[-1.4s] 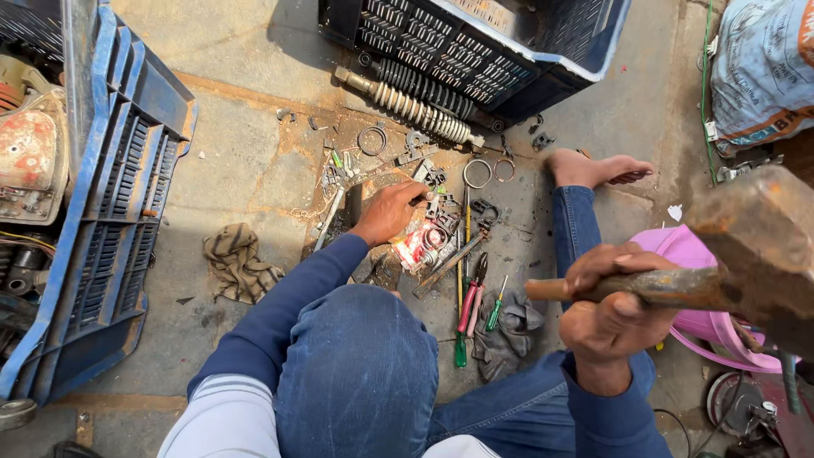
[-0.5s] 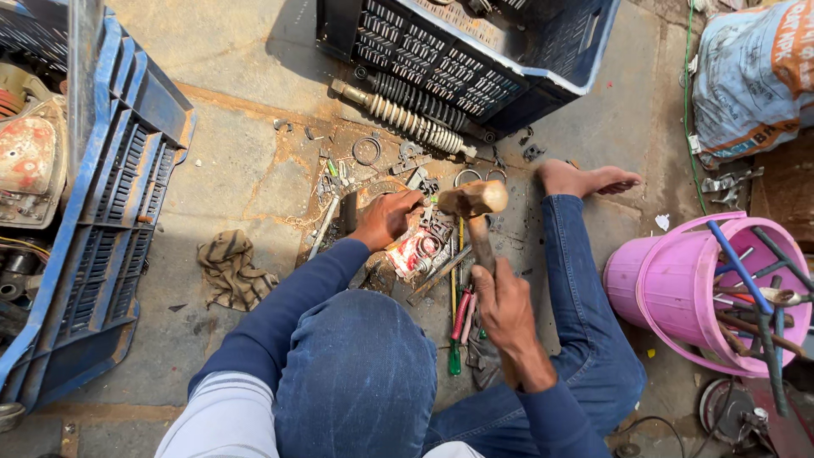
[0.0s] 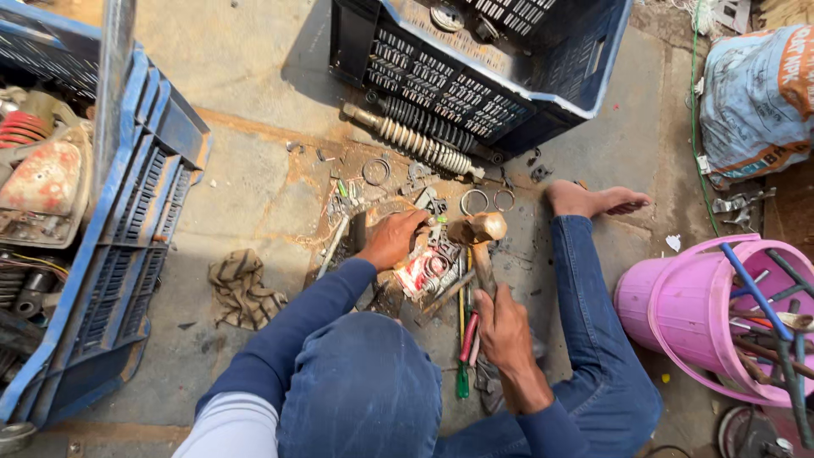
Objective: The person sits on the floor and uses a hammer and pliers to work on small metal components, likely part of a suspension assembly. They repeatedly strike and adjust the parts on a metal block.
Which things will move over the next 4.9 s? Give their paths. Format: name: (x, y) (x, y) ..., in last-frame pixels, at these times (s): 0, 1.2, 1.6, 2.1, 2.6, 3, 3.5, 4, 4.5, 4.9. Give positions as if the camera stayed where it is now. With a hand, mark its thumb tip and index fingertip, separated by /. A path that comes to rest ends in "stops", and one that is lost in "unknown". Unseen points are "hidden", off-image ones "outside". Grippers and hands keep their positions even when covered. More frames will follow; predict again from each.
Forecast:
rusty hammer with wooden handle: (483, 254) (484, 272) (489, 305) (496, 311) (495, 316) (493, 314) (511, 330) (518, 332) stops
steel chisel punch: hidden (436, 222) (393, 202) (413, 222) (405, 223) (399, 221) (380, 241) (367, 263) (417, 332) (427, 357)
flanged metal housing: (430, 221) (427, 235) (414, 225) (426, 241) (408, 241) (399, 242) (381, 260) (394, 283) (440, 357) (445, 381)
left hand: (418, 227)/(430, 211) (425, 227)/(435, 214) (396, 197)/(399, 194) (398, 212)/(409, 211) (391, 216)/(402, 214) (387, 216)/(398, 214) (368, 233)/(376, 232) (362, 253)/(374, 256) (409, 313)/(405, 312) (392, 358)/(386, 351)
right hand: (476, 287)/(484, 286) (486, 291)/(488, 296) (498, 303)/(486, 319) (504, 302)/(505, 316) (502, 304)/(504, 318) (498, 302)/(501, 311) (512, 308)/(512, 313) (520, 309)/(549, 309) (439, 364)/(449, 330) (456, 393)/(457, 380)

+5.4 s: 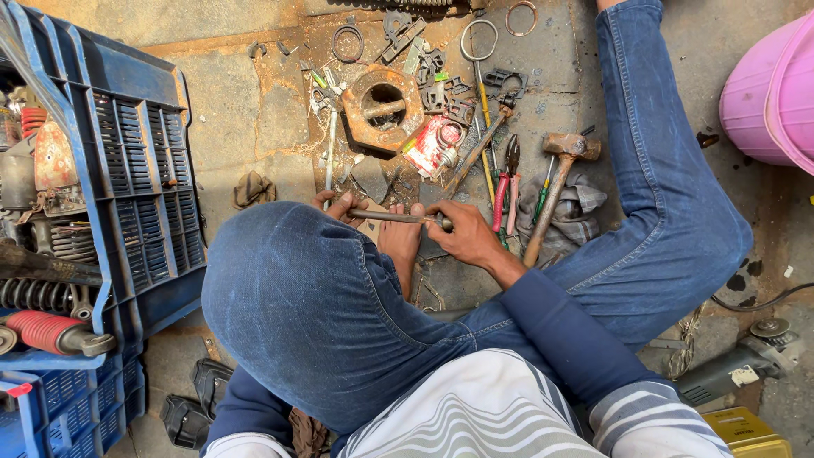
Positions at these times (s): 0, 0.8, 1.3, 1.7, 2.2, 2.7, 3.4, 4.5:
steel chisel punch: (385, 216) (334, 126) (327, 112) (322, 125) (303, 123) (298, 125) outside (530, 82)
flanged metal housing: (440, 223) (362, 103) (354, 74) (369, 91) (365, 85) (354, 79) (627, 225) (713, 337)
left hand: (350, 207)/(352, 198) (328, 134)/(324, 146) (324, 117)/(322, 131) (322, 129)/(329, 150) (304, 119)/(318, 142) (300, 132)/(313, 156) outside/(398, 4) (493, 98)/(447, 115)
right hand: (427, 225)/(427, 211) (409, 160)/(424, 141) (418, 161)/(430, 143) (404, 137)/(412, 118) (367, 101)/(366, 84) (362, 89)/(364, 79) (617, 251)/(638, 244) (700, 348)/(758, 343)

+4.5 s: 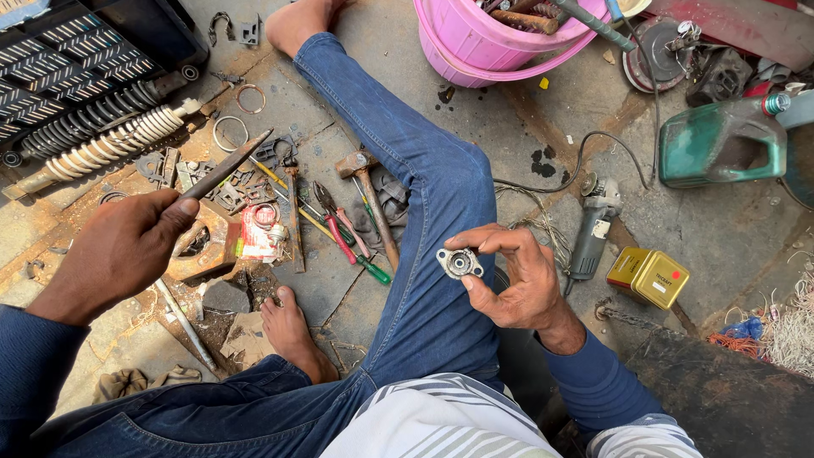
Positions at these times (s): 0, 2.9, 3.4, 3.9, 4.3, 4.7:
steel chisel punch: (223, 168) hidden hidden hidden (248, 222) (220, 237)
flanged metal housing: (459, 263) (542, 265) (547, 263) (556, 249) (528, 300) hidden
right hand: (463, 276)/(483, 246) (540, 257)/(549, 250) (538, 259)/(558, 242) (564, 245)/(580, 232) (579, 256)/(567, 229) (197, 264)/(179, 230)

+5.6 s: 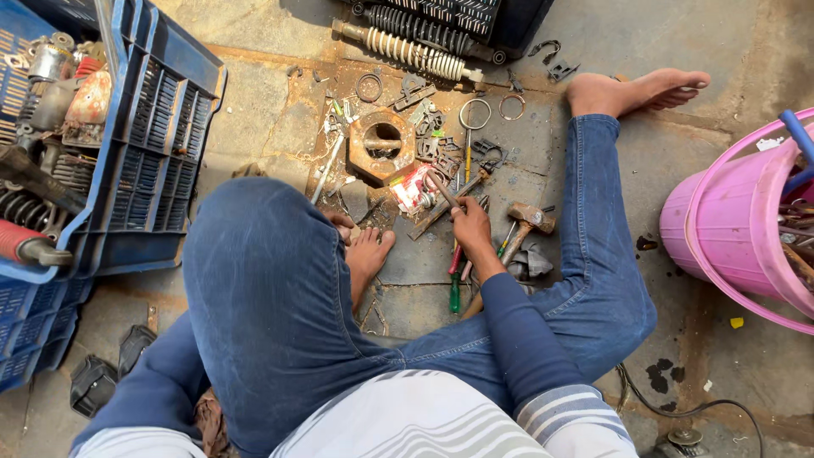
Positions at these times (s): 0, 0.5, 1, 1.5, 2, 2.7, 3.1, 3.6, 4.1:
steel chisel punch: (443, 191) (469, 193) (474, 198) stops
flanged metal housing: hidden hidden (312, 223) (314, 198) (314, 198) (316, 196) (323, 196) (353, 191) (348, 187)
dark metal shift fork: (487, 151) (487, 151) (487, 151) (487, 151) (487, 151) (479, 109) (489, 102) (478, 102) (478, 102)
red and white wrapper: (416, 188) (416, 188) (416, 188) (398, 179) (405, 183) stops
left hand: (314, 231)/(313, 231) (391, 257)/(392, 250) (322, 234)/(329, 225) (324, 207)/(329, 198) (326, 206)/(328, 203) (328, 202)/(329, 202) (336, 202)/(335, 201) (364, 197)/(360, 193) (359, 192)/(356, 189)
right hand: (450, 198)/(453, 191) (465, 203)/(472, 197) (443, 186)/(455, 182) (371, 122)/(379, 119) (392, 125)/(392, 103) (442, 76)/(453, 58) (462, 84)/(463, 77) (456, 126)/(466, 118) (449, 103)/(454, 102)

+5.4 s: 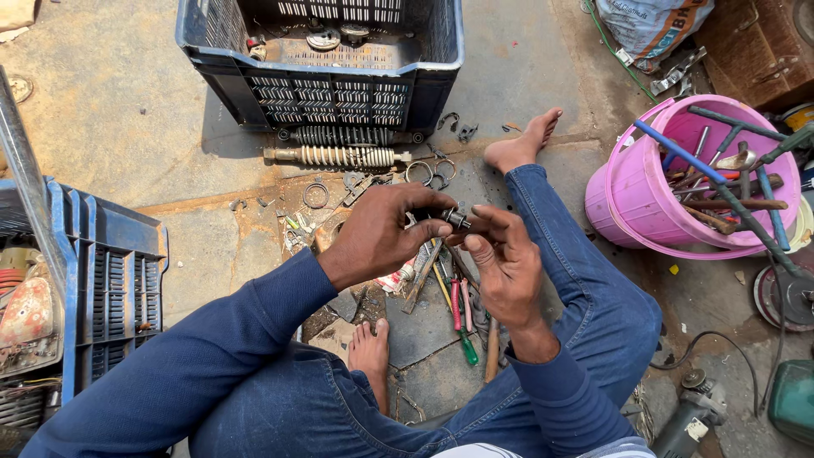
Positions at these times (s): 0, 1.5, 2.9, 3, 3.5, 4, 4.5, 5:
flanged metal housing: (448, 219) (395, 189) hidden hidden hidden hidden hidden hidden
silver cylindrical metal part: (406, 275) (406, 275) (402, 279) (403, 276) (396, 264) stops
left hand: (450, 232)/(451, 208) (426, 188)/(423, 180) (348, 298)/(348, 298) (355, 300)/(355, 297) (369, 260)/(377, 232) (363, 263)/(360, 243) (359, 259)/(356, 240) (358, 258)/(358, 240)
right hand: (472, 236)/(473, 215) (446, 220)/(450, 219) (396, 267)/(393, 247) (392, 266)/(391, 246) (381, 258)/(386, 235) (382, 258)/(381, 245) (377, 252)/(376, 242) (374, 251)/(373, 239)

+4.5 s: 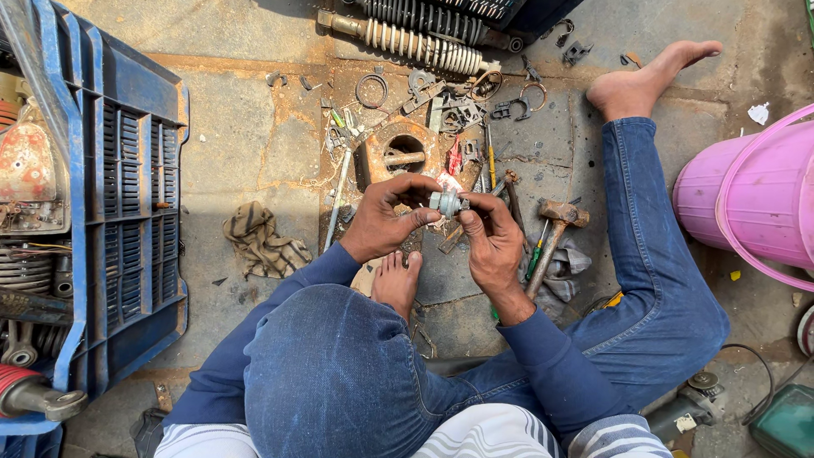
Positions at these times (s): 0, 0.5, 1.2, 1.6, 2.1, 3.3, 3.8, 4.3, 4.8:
red-handled pliers: (521, 251) (521, 251) (521, 251) (510, 255) (550, 247) (598, 278) (585, 276) (561, 273) (563, 283)
silver cylindrical metal part: (446, 204) (453, 201) (444, 200) (454, 181) (679, 195) hidden hidden hidden hidden
left hand: (439, 218)/(440, 190) (437, 214)/(439, 188) (432, 215)/(429, 185) (427, 189)/(426, 163) (508, 154)/(512, 123) (629, 271)/(652, 205) (638, 253)/(613, 201) (661, 218)/(620, 205) (675, 231)/(636, 197)
right hand: (463, 214)/(463, 199) (464, 216)/(464, 198) (461, 213)/(455, 207) (495, 249)/(516, 256) (548, 257)/(539, 253) (575, 323)/(568, 289) (560, 299)/(580, 259) (527, 313)/(527, 290) (528, 323)/(526, 315)

